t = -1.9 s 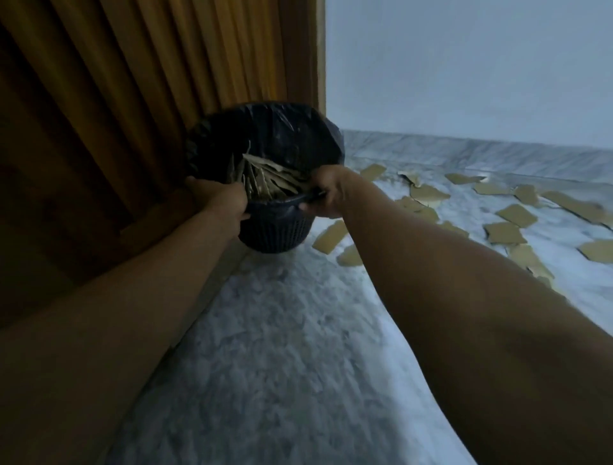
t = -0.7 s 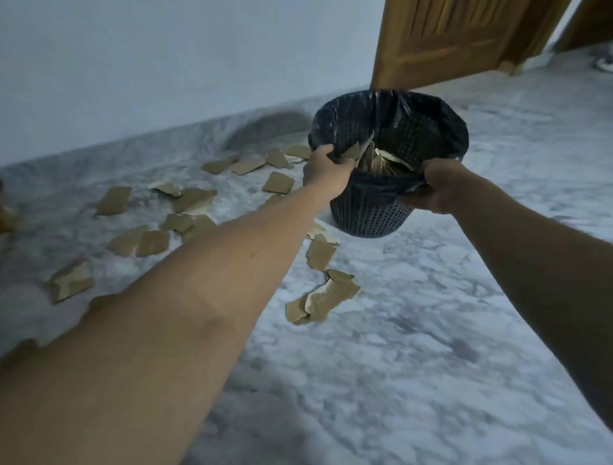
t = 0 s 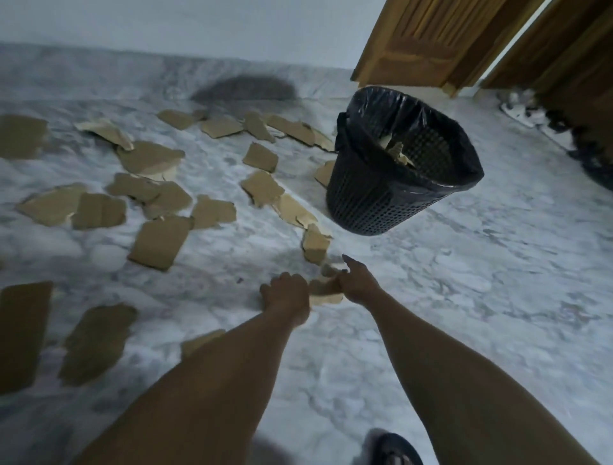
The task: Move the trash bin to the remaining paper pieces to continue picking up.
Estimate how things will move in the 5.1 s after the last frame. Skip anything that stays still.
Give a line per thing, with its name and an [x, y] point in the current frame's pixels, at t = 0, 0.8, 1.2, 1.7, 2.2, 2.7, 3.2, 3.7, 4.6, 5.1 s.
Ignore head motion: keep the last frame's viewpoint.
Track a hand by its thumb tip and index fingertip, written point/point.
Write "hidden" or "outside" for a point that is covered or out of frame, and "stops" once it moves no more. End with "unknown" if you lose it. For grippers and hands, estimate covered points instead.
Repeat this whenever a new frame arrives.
bunch of torn cardboard pieces: [321, 292] [205, 349] [208, 349] [216, 346] [126, 321] [48, 314] [39, 317] outside outside outside
bunch of torn cardboard pieces: [315, 244] [308, 246] [290, 249] [270, 270] [225, 282] [195, 307] [144, 313] [152, 253] [96, 226] [131, 217]
left hand: [303, 299]/[295, 281] [178, 314]/[166, 292] [227, 347]/[197, 324] [229, 347]/[204, 328] [151, 320]/[104, 304] [80, 305]/[35, 298] [57, 304]/outside outside [36, 266]/outside [54, 249]/outside
right hand: [342, 269]/[344, 255] [301, 240]/[320, 242] [280, 260]/[306, 252] [259, 258]/[278, 253] [214, 274]/[240, 251] [198, 302]/[205, 282] [167, 311]/[159, 312] [160, 266]/[144, 228] [101, 217]/[97, 211] [122, 211]/[138, 198]

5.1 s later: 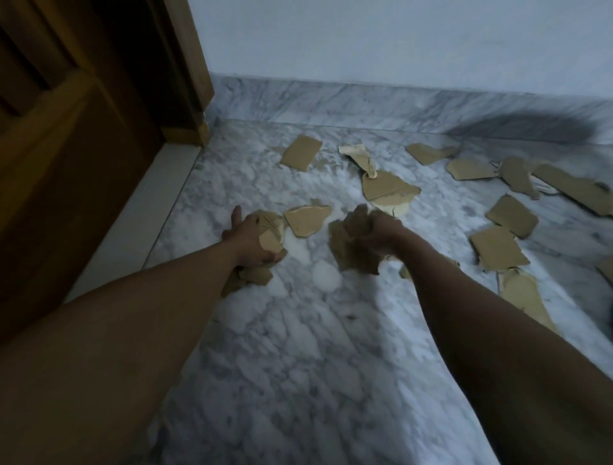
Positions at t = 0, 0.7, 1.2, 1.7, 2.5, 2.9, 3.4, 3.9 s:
bunch of torn cardboard pieces: [261, 247] [288, 276] [320, 230] [382, 234] [423, 241] [413, 268] [388, 327] [486, 283]
bunch of torn cardboard pieces: [354, 242] [390, 314] [417, 285] [477, 303] [482, 268] [463, 290] [450, 383] [565, 300]
left hand: [295, 251]/[259, 217] [310, 284]/[294, 257] [338, 246]/[326, 211] [413, 255]/[381, 215] [452, 255]/[410, 222] [434, 299]/[411, 245] [403, 358]/[379, 295] [556, 280]/[467, 257]
right hand: [352, 236]/[367, 226] [391, 302]/[400, 298] [416, 250]/[429, 251] [490, 289]/[504, 281] [501, 247]/[508, 250] [464, 290]/[472, 276] [450, 375]/[475, 323] [570, 295]/[598, 256]

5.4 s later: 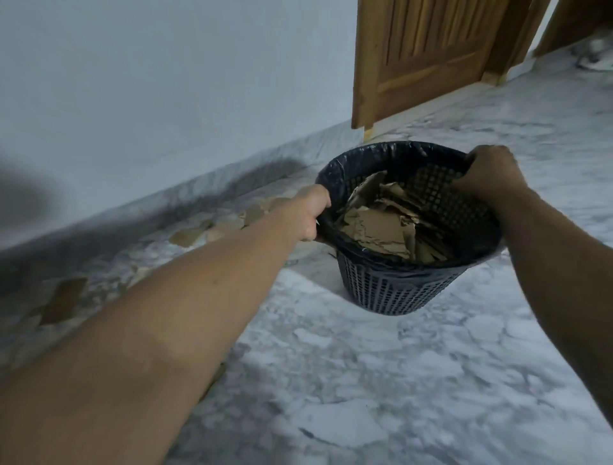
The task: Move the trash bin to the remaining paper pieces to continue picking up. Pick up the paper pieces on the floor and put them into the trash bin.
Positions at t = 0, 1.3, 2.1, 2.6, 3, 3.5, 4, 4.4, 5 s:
black mesh trash bin with liner: [407, 228] [353, 110] [403, 124] stops
stack of torn cardboard pieces: hidden [348, 242] [348, 242] [333, 224] [345, 233] [349, 233] [320, 175] [307, 250] [318, 222]
stack of brown cardboard scraps: hidden [384, 215] [384, 215] [387, 221] [378, 206] [370, 202] [373, 214] [370, 223] [361, 208]
left hand: [327, 212]/[334, 209] [287, 131]/[292, 136] [360, 186]/[353, 176] [341, 230]/[329, 210] [346, 244]/[348, 223] [344, 243]/[348, 225] [327, 168]/[320, 174] [313, 252]/[303, 231] [321, 225]/[312, 217]
right hand: [452, 185]/[466, 172] [368, 132]/[366, 125] [392, 137]/[405, 150] [385, 235]/[400, 217] [370, 201]/[388, 203] [373, 195]/[380, 183] [356, 193]/[375, 202] [358, 224]/[372, 212] [348, 206]/[365, 193]

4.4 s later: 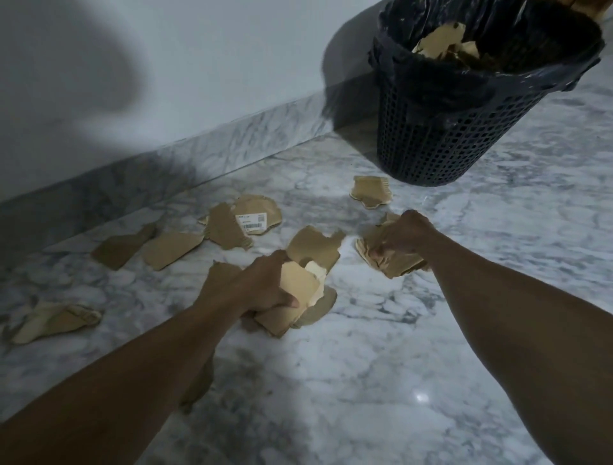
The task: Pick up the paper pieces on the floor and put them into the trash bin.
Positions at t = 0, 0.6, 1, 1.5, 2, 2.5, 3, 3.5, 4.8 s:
stack of torn cardboard pieces: [292, 295] [313, 252] [325, 257] [313, 253] [288, 270] [302, 279] [210, 277] [164, 362] outside
stack of brown cardboard scraps: [391, 249] [381, 229] [368, 205] [359, 203] [294, 218] [328, 234] [327, 224] [247, 289] [242, 345]
left hand: [301, 303]/[289, 258] [318, 258]/[305, 239] [330, 261]/[298, 230] [316, 253]/[280, 225] [290, 276]/[262, 238] [300, 284]/[280, 249] [204, 275]/[189, 254] [154, 359]/[164, 334] outside/[106, 455]
right hand: [375, 254]/[396, 230] [362, 227]/[390, 203] [356, 193]/[391, 191] [344, 193]/[365, 191] [277, 229]/[282, 218] [301, 249]/[311, 238] [312, 223]/[318, 213] [221, 287]/[233, 276] [223, 346]/[234, 349]

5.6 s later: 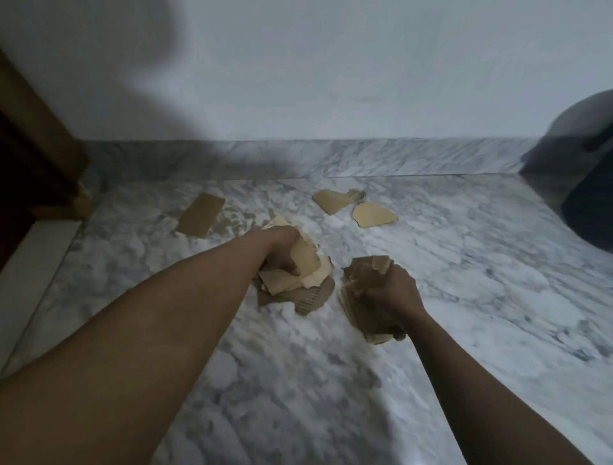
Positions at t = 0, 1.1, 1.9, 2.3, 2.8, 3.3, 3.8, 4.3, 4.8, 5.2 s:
stack of torn cardboard pieces: [297, 270] [277, 267] [223, 224] [238, 240] [327, 244] outside outside outside outside outside
stack of brown cardboard scraps: [369, 297] [338, 237] [338, 223] [330, 239] [385, 266] outside outside outside outside outside
left hand: [302, 272]/[294, 235] [281, 262]/[264, 245] [228, 218]/[205, 201] [245, 231]/[214, 212] [326, 232]/[313, 223] outside outside outside outside outside
right hand: [356, 290]/[371, 277] [336, 233]/[336, 225] [318, 220]/[334, 206] [316, 236]/[325, 226] [381, 274]/[386, 262] outside outside outside outside outside

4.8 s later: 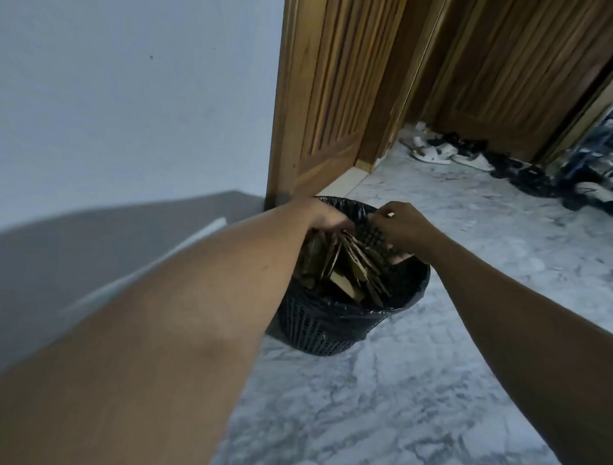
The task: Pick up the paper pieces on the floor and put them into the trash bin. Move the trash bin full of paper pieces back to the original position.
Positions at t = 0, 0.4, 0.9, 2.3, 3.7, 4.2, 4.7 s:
black mesh trash bin with liner: [345, 278] [345, 278] [345, 278] [344, 277] [366, 214] [382, 232] outside
stack of torn cardboard pieces: [324, 257] [318, 272] [318, 272] [318, 272] hidden hidden hidden
stack of brown cardboard scraps: [362, 267] [350, 264] [352, 240] [376, 265] hidden hidden hidden
left hand: [353, 225]/[337, 232] [319, 228]/[312, 219] [335, 256]/[320, 244] [333, 260]/[300, 244] [348, 211]/[339, 192] [360, 240]/[345, 217] outside
right hand: [367, 214]/[373, 220] [337, 263]/[346, 245] [367, 204]/[374, 205] [403, 244]/[410, 236] [392, 217]/[407, 204] [426, 256]/[439, 239] outside

